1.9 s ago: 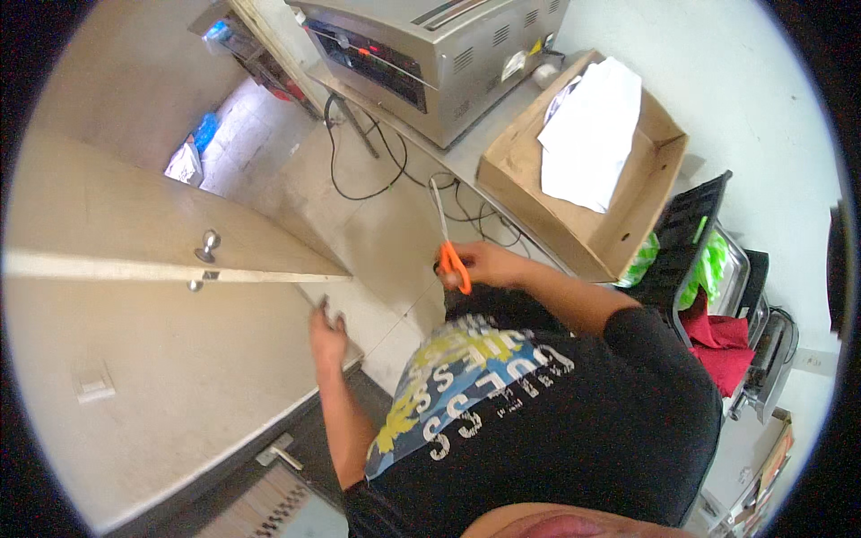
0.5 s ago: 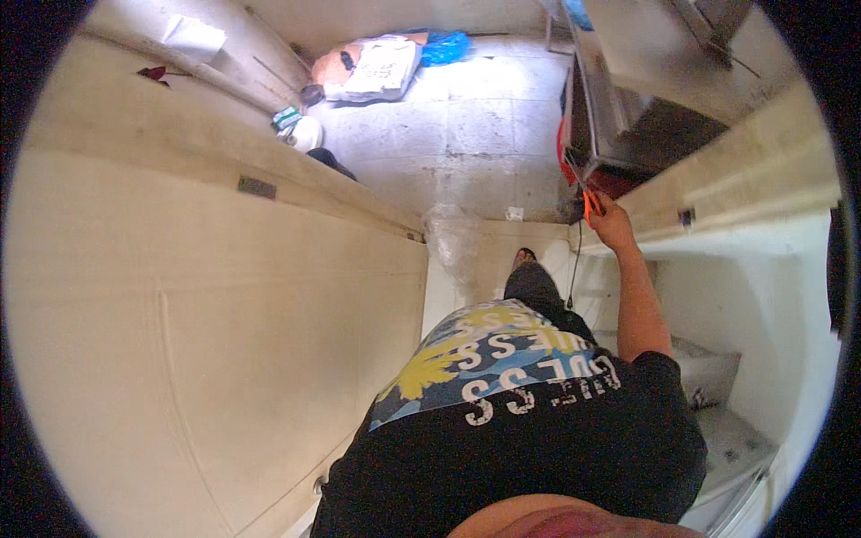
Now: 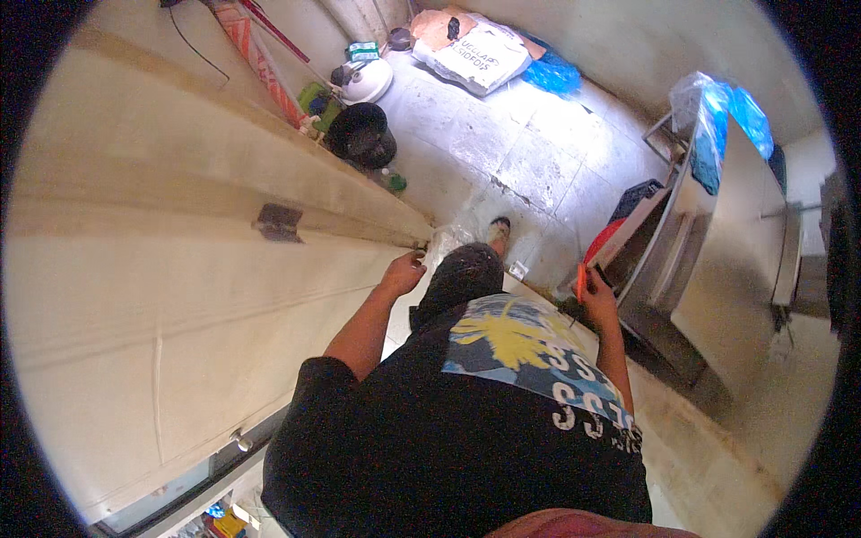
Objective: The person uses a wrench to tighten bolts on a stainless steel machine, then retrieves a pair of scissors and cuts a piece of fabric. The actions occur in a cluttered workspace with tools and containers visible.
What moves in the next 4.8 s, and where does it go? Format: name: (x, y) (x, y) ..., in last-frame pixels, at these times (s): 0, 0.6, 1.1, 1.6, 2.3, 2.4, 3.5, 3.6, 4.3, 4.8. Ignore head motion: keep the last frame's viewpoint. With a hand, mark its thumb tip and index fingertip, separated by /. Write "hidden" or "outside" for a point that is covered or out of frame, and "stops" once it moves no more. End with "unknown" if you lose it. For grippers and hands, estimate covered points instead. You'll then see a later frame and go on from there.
orange-handled scissors: (581, 276) hidden hidden outside outside outside outside outside outside outside
left hand: (424, 267)/(421, 253) (395, 24)/(389, 18) (445, 98)/(441, 101) (364, 134)/(366, 143) outside outside outside outside outside outside
right hand: (574, 286)/(581, 269) (623, 245)/(628, 246) (611, 167)/(613, 171) (519, 9)/(520, 9) outside outside outside outside outside outside

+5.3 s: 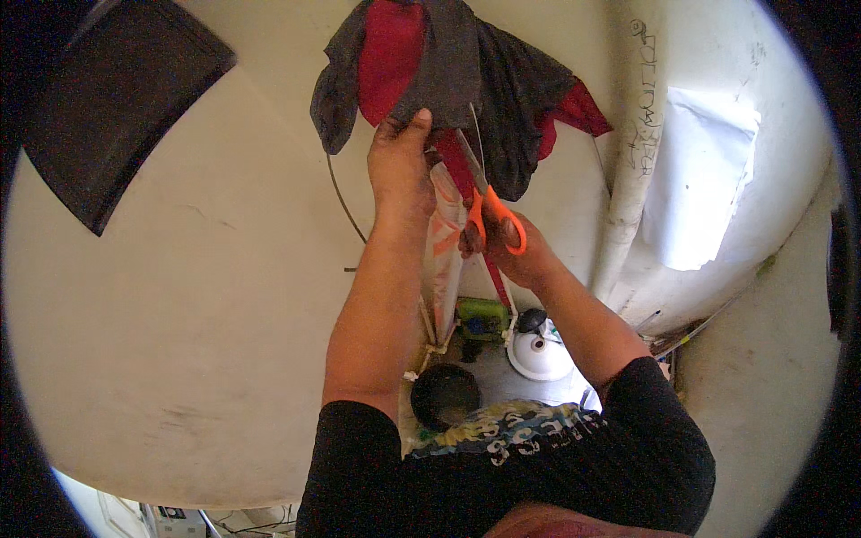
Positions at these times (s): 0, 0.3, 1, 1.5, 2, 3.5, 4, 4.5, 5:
orange-handled scissors: (486, 196) (475, 159) (476, 152) (469, 150) (468, 150) (474, 120) (467, 115) (472, 111) (483, 106)
dark grey garment: (491, 87) (492, 83) (497, 88) (495, 87) (496, 89) (494, 75) stops
left hand: (426, 112)/(417, 103) (440, 104)/(426, 97) (450, 116)/(434, 99) (447, 112)/(432, 99) (447, 117)/(428, 103) (433, 135)/(408, 115) (436, 137)/(409, 114) (406, 119)/(363, 104) (421, 79)/(413, 67)
right hand: (510, 221)/(463, 208) (487, 187)/(455, 183) (479, 178)/(453, 175) (465, 179)/(455, 159) (464, 179)/(455, 162) (480, 133)/(469, 151) (471, 133)/(463, 141) (476, 130)/(473, 137) (484, 126)/(484, 129)

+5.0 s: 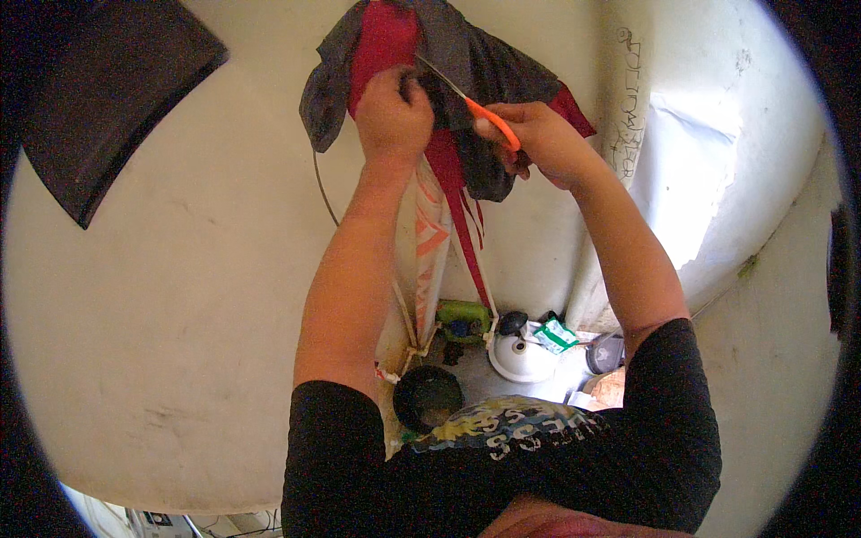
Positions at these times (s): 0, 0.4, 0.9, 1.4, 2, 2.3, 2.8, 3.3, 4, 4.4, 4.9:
orange-handled scissors: (475, 109) (491, 127) (471, 43) (454, 35) (434, 36) (448, 39) (456, 196) (414, 143) (401, 131) (413, 113) (484, 325)
small dark grey fabric piece: (436, 97) (414, 95) (428, 87) (424, 85) (394, 89) (367, 107) (386, 101) (381, 105) (371, 112) (381, 121) (387, 423)
dark grey garment: (487, 78) (480, 79) (492, 92) (503, 93) (505, 86) (490, 98) (490, 93) (478, 90) (474, 85) (493, 87) (493, 87)
left hand: (415, 81)/(408, 70) (389, 86)/(388, 77) (407, 81)/(405, 68) (397, 75)/(405, 61) (358, 79)/(359, 72) (336, 104)/(339, 98) (363, 80)/(368, 82) (366, 88)/(368, 96) (357, 100)/(360, 108) (366, 101)/(364, 110) (400, 424)/(390, 419)
right hand: (475, 128)/(474, 132) (496, 161)/(501, 138) (512, 39)/(488, 13) (471, 13)/(475, 7) (447, 22)/outside (503, 46)/(460, 8) (468, 211)/(444, 212) (424, 160)/(401, 162) (408, 147)/(395, 155) (416, 128)/(404, 132) (483, 335)/(478, 324)

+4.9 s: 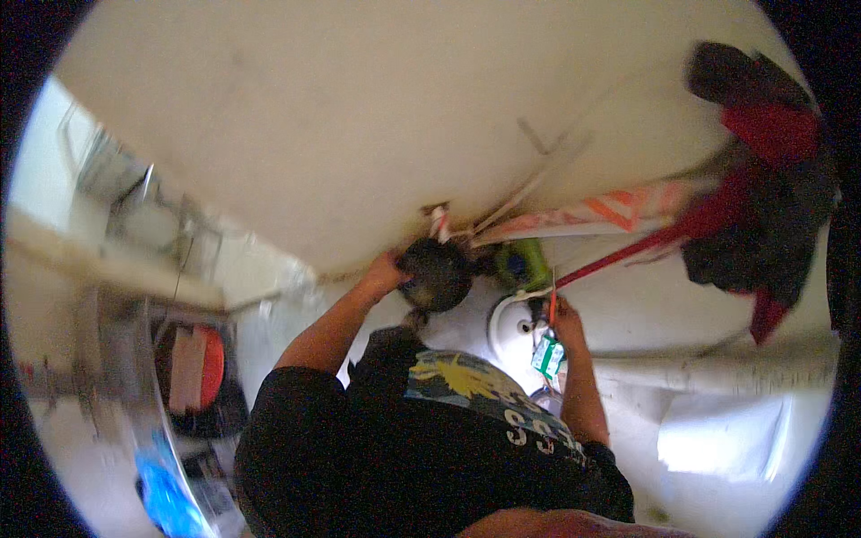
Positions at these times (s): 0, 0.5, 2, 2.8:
orange-handled scissors: (553, 301) hidden (166, 199) (206, 126)
small dark grey fabric piece: (402, 265) (271, 394) hidden (164, 179)
left hand: (410, 278)/(407, 265) (282, 393)/(278, 394) (208, 359)/(212, 364) (164, 178)/(166, 178)
right hand: (545, 306)/(550, 294) (496, 370)/(506, 353) (173, 199)/(167, 189) (203, 132)/(208, 123)

